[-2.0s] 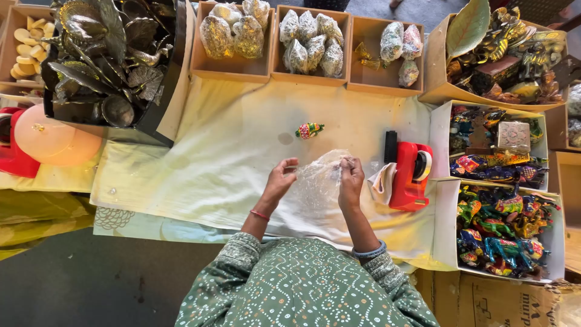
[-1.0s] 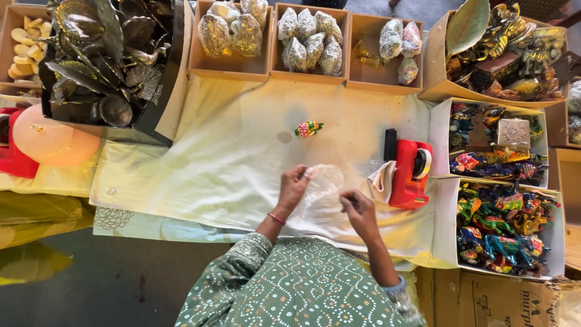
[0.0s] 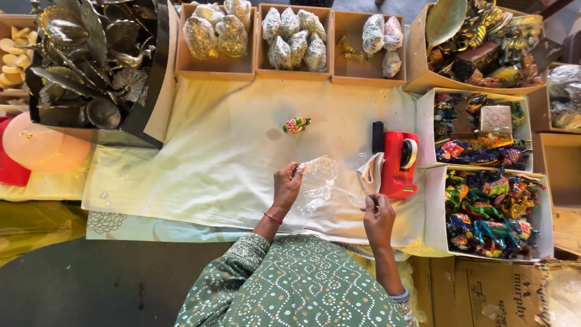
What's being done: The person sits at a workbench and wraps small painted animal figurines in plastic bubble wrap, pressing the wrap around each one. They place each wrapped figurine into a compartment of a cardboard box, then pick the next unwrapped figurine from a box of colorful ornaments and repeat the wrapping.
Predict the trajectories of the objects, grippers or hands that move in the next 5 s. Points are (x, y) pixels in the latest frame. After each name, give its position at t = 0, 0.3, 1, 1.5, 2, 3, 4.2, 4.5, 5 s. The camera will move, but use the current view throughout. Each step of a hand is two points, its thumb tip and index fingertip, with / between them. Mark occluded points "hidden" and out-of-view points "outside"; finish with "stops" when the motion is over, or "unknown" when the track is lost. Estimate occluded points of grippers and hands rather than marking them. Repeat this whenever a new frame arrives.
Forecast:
piece of clear bubble wrap: (317, 182) (306, 176) (257, 151) (294, 160) (288, 170) (277, 160) (266, 135) (281, 144) (280, 143)
left hand: (304, 166)/(303, 170) (293, 163)/(292, 164) (255, 143)/(264, 146) (278, 180)/(282, 164) (275, 153)/(277, 150) (272, 160)/(273, 147) (250, 133)/(258, 131) (258, 137)/(271, 133) (262, 138)/(275, 134)
right hand: (369, 196)/(369, 198) (369, 208)/(369, 209) (325, 198)/(330, 193) (304, 156)/(297, 155) (301, 162)/(295, 165) (286, 154)/(285, 152) (405, 260)/(405, 256) (400, 308)/(402, 304) (366, 278)/(367, 291)

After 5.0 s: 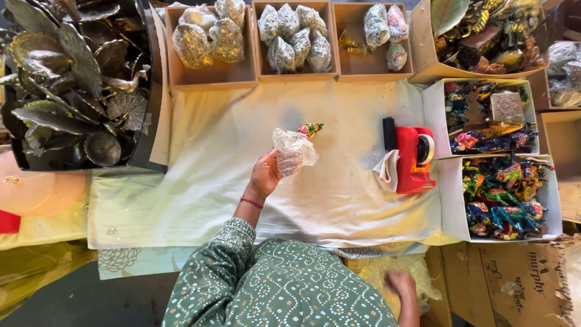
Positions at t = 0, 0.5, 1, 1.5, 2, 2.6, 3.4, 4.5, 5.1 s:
small painted animal figurine: (310, 130) (310, 130) (310, 130) (310, 130) (310, 130) (313, 124) (311, 136) (303, 149) (306, 150)
piece of clear bubble wrap: (294, 151) (301, 169) (307, 150) (308, 128) (313, 125) (317, 121) (311, 135) (303, 147) (307, 148)
left hand: (275, 148)/(288, 142) (292, 158)/(300, 157) (293, 161)/(290, 137) (289, 119)/(288, 104) (297, 118)/(293, 105) (305, 139)/(302, 120) (306, 145)/(300, 122) (288, 158)/(285, 157) (303, 171)/(301, 161)
right hand: (385, 269)/(387, 281) (324, 163)/(326, 150) (324, 146)/(330, 132) (333, 120)/(337, 118) (327, 130)/(331, 126) (317, 127)/(315, 114) (311, 141)/(313, 133) (309, 147)/(310, 149) (311, 146)/(310, 148)

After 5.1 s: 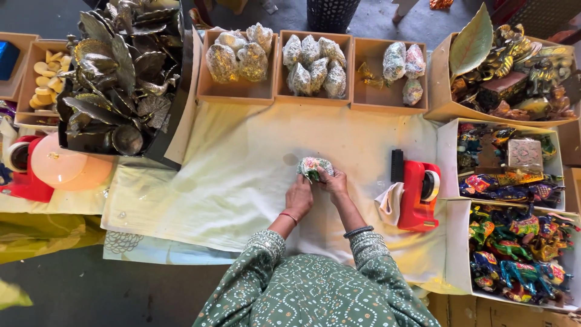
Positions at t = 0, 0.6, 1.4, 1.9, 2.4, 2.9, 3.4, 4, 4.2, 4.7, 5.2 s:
left hand: (308, 189)/(308, 179) (310, 165)/(300, 166) (300, 173)/(300, 160) (303, 173)/(296, 170) (302, 175)/(299, 172) (304, 174)/(299, 172) (304, 174)/(300, 173) (302, 175)/(298, 173) (304, 177)/(300, 174) (306, 183)/(302, 174) (306, 179)/(303, 173)
right hand: (319, 166)/(319, 168) (318, 168)/(320, 169) (318, 169)/(320, 171) (322, 177)/(328, 181) (319, 173)/(317, 175) (323, 161)/(327, 154) (323, 168)/(327, 168) (322, 166)/(318, 164) (314, 168)/(314, 164) (313, 165)/(316, 153) (316, 167)/(316, 152)

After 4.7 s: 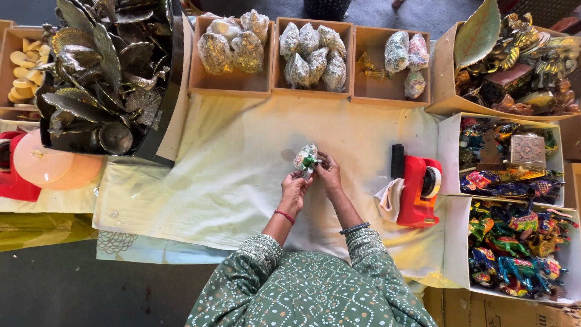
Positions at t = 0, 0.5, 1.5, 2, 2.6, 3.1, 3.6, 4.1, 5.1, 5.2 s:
left hand: (306, 180)/(302, 171) (306, 176)/(304, 170) (303, 169)/(305, 153) (300, 172)/(305, 157) (303, 167)/(305, 155) (306, 171)/(307, 156) (307, 172)/(309, 159) (300, 164)/(302, 154) (294, 171)/(304, 163) (292, 169)/(303, 162)
right hand: (313, 162)/(316, 150) (317, 164)/(317, 149) (317, 166)/(319, 156) (311, 166)/(310, 162) (310, 164)/(308, 157) (308, 170)/(313, 161) (311, 164)/(315, 163) (313, 176)/(311, 157) (306, 172)/(305, 163) (305, 172)/(305, 163)

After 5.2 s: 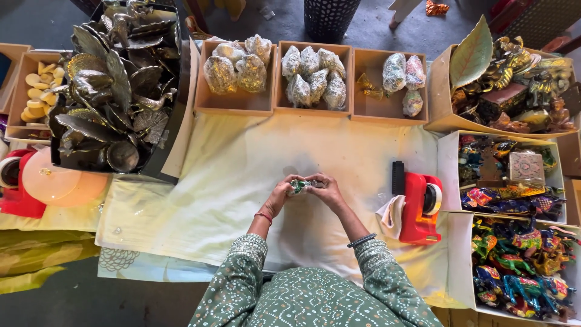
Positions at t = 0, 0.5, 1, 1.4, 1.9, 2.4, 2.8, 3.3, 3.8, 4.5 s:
small painted animal figurine: (300, 185) (300, 188) (300, 188) (301, 186) (304, 180) (304, 180) (304, 180) (305, 180) (309, 187) (313, 200)
piece of clear bubble wrap: (302, 185) (302, 188) (302, 188) (306, 186) (310, 180) (309, 180) (309, 180) (310, 180) (314, 187) (314, 201)
strip of clear tape: hidden hidden hidden hidden hidden hidden hidden (442, 241) (429, 255) (323, 203)
left hand: (292, 187)/(303, 180) (308, 191)/(302, 182) (307, 192)/(304, 182) (305, 189)/(303, 182) (307, 184)/(306, 177) (308, 184)/(306, 177) (307, 185)/(306, 177) (307, 184)/(306, 177) (311, 189)/(309, 180) (321, 205)/(320, 197)
right hand: (306, 189)/(305, 181) (310, 187)/(306, 180) (311, 183)/(307, 179) (328, 190)/(327, 183) (402, 230)/(402, 227) (439, 221)/(437, 219) (439, 221)/(438, 221) (441, 238)/(440, 240) (430, 253)/(430, 253) (328, 209)/(330, 206)

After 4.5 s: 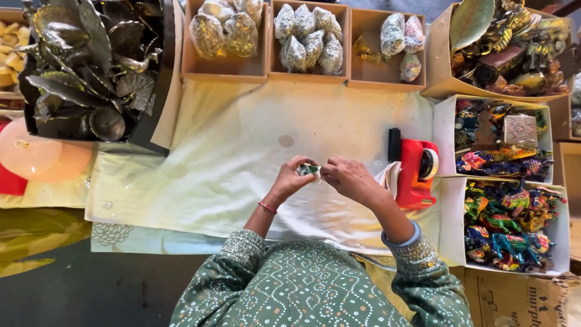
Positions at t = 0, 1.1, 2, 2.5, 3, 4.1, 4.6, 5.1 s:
small painted animal figurine: (309, 170) (315, 175) (317, 180) (318, 174) (321, 173) (324, 171) (319, 175) (314, 172)
piece of clear bubble wrap: (310, 171) (315, 175) (320, 181) (320, 175) (323, 174) (324, 171) (318, 175) (313, 172)
left hand: (316, 175)/(315, 167) (325, 184)/(320, 170) (326, 188)/(323, 163) (325, 184)/(321, 148) (327, 183)/(317, 135) (317, 170)/(320, 160) (316, 174)/(318, 166) (315, 176)/(315, 163)
right hand: (324, 178)/(326, 175) (328, 179)/(328, 173) (329, 176)/(329, 160) (336, 170)/(333, 160) (324, 190)/(321, 165) (323, 183)/(328, 163) (322, 189)/(326, 166) (322, 178)/(326, 161)

